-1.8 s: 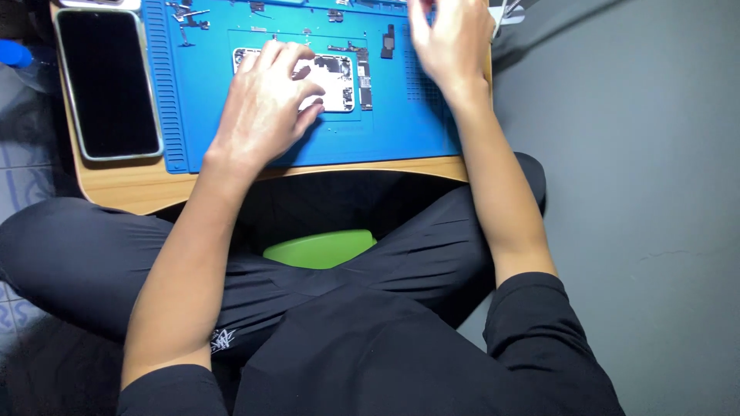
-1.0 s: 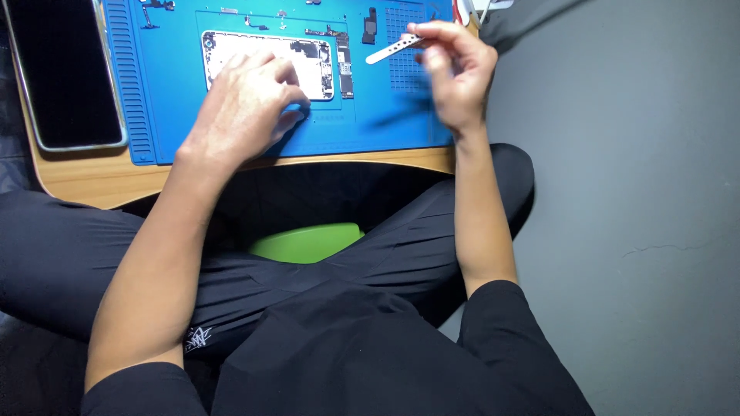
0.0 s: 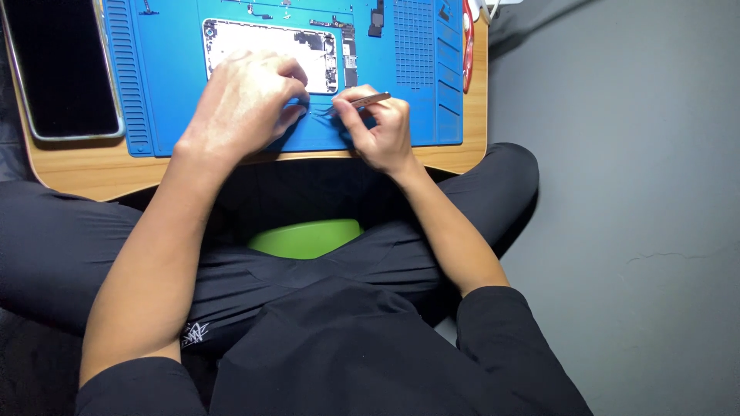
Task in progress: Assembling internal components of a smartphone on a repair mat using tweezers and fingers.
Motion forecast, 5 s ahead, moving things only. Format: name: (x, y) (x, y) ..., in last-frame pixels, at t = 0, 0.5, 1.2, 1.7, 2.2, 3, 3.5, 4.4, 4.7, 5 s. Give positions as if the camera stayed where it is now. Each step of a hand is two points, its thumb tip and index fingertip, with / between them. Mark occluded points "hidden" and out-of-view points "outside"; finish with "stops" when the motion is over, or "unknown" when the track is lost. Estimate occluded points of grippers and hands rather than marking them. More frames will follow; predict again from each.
curved metal tweezers: (358, 103) (351, 106) (371, 89) (390, 103) (377, 115) (392, 98) (400, 95) (401, 94) (397, 96) (389, 97)
tiny phone component: hidden hidden (323, 102) (332, 82) (335, 78) (340, 82) (345, 89) (347, 90) (344, 91) hidden
left hand: (301, 106)/(297, 99) (302, 105)/(297, 98) (324, 87)/(317, 100) (332, 83)/(332, 79) (332, 79)/(329, 72) (335, 85)/(336, 79) (342, 90)/(339, 88) (344, 91)/(342, 88) (341, 89)/(338, 88) (305, 74)/(304, 75)
right hand: (340, 101)/(338, 108) (332, 107)/(333, 108) (358, 86)/(351, 93) (375, 98)/(368, 90) (355, 103)/(354, 96) (374, 95)/(372, 88) (387, 90)/(384, 88) (386, 88)/(387, 89) (385, 89)/(382, 91) (373, 91)/(368, 89)

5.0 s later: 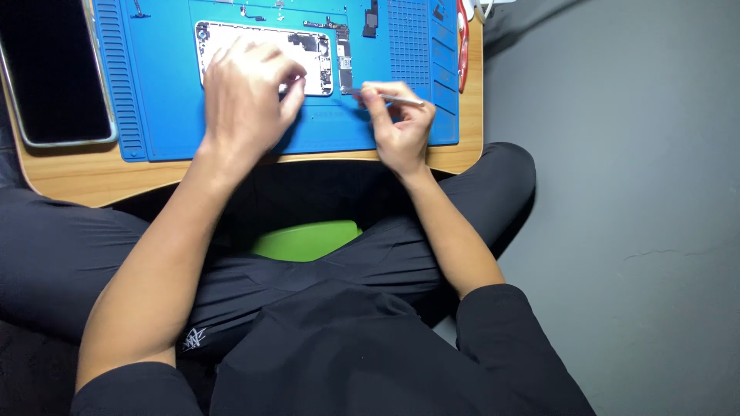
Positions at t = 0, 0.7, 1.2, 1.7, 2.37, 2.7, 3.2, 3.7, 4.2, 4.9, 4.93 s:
curved metal tweezers: (384, 97) (366, 100) (365, 101) (366, 101) (368, 99) (371, 97) (369, 98) stops
left hand: (299, 74)/(298, 75) (313, 80)/(310, 82) (314, 83)/(310, 82) (316, 85)/(314, 83) (315, 84)/(310, 80) (315, 85)/(311, 81) (315, 85)/(311, 81) (316, 82)/(316, 82) stops
right hand: (368, 91)/(363, 89) (347, 98)/(346, 90) (348, 98)/(347, 90) (348, 96)/(348, 91) (350, 96)/(349, 91) (353, 93)/(350, 91) (351, 94)/(350, 90) stops

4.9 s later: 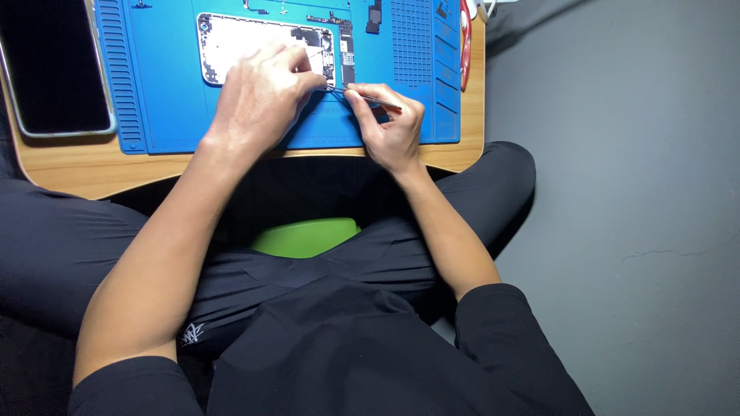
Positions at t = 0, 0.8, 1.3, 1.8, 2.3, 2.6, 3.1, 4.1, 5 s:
curved metal tweezers: (367, 98) (371, 96) (373, 95) (371, 86) (354, 87) (353, 87) (351, 86) (379, 90) (369, 91)
left hand: (313, 78)/(316, 83) (315, 78)/(311, 79) (313, 76)/(308, 80) (317, 81)/(299, 66) (317, 82)/(298, 56) (317, 83)/(301, 53) (317, 83)/(300, 55) (316, 78)/(309, 61) (311, 83)/(309, 85)
right hand: (350, 95)/(350, 88) (353, 92)/(352, 88) (354, 90)/(352, 88) (352, 77)/(351, 73) (337, 77)/(333, 71) (336, 75)/(333, 70) (336, 74)/(332, 69) (361, 86)/(359, 82) (353, 87)/(349, 88)

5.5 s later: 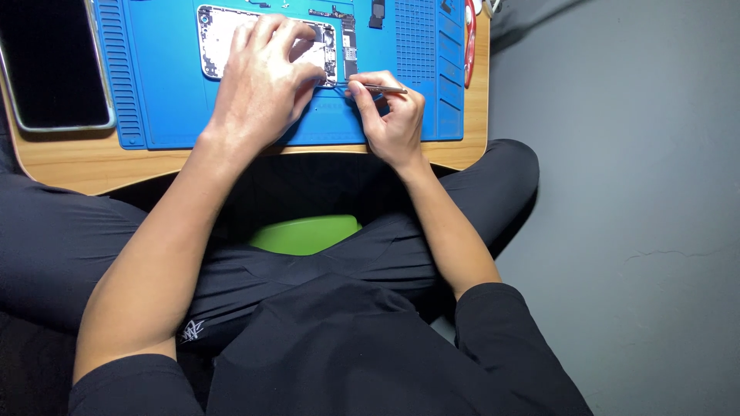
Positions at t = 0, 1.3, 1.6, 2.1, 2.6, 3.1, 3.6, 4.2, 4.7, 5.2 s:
curved metal tweezers: (370, 88) (368, 95) (368, 96) (371, 93) (459, 33) (444, 28) (438, 23) (431, 28) stops
right hand: (355, 84)/(351, 84) (352, 91)/(348, 87) (351, 91)/(348, 88) (354, 88)/(350, 86) (464, 21)/(453, 7) (440, 15)/outside (436, 18)/outside (442, 7)/outside unknown

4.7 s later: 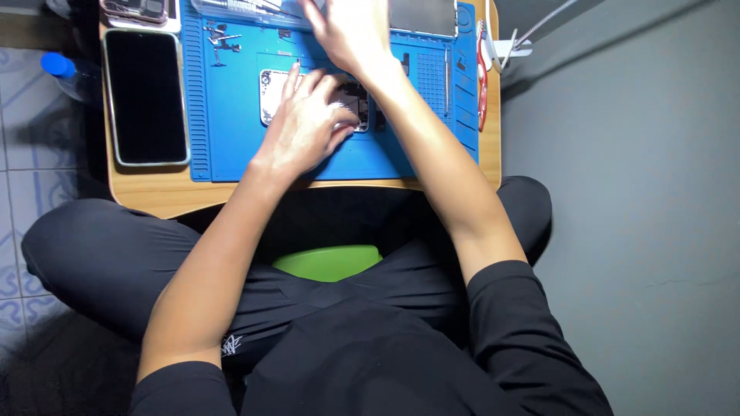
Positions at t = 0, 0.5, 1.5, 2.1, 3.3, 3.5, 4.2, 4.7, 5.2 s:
small blue screwdriver: hidden outside (377, 128) (375, 107) (375, 110) (375, 108) (373, 106) (368, 106) (373, 108)

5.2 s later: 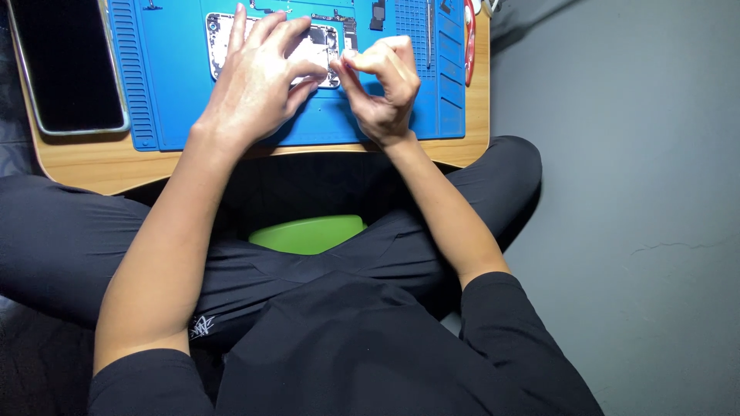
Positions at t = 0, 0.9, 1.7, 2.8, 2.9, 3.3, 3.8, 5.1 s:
small blue screwdriver: (343, 61) (336, 55) (339, 57) (344, 67) (344, 67) (336, 61) (360, 56) hidden
right hand: (335, 63)/(347, 65) (335, 58)/(338, 46) (333, 61)/(341, 53) (333, 69)/(344, 64) (333, 67)/(346, 62) (328, 67)/(338, 55) (347, 62)/(368, 42) unknown

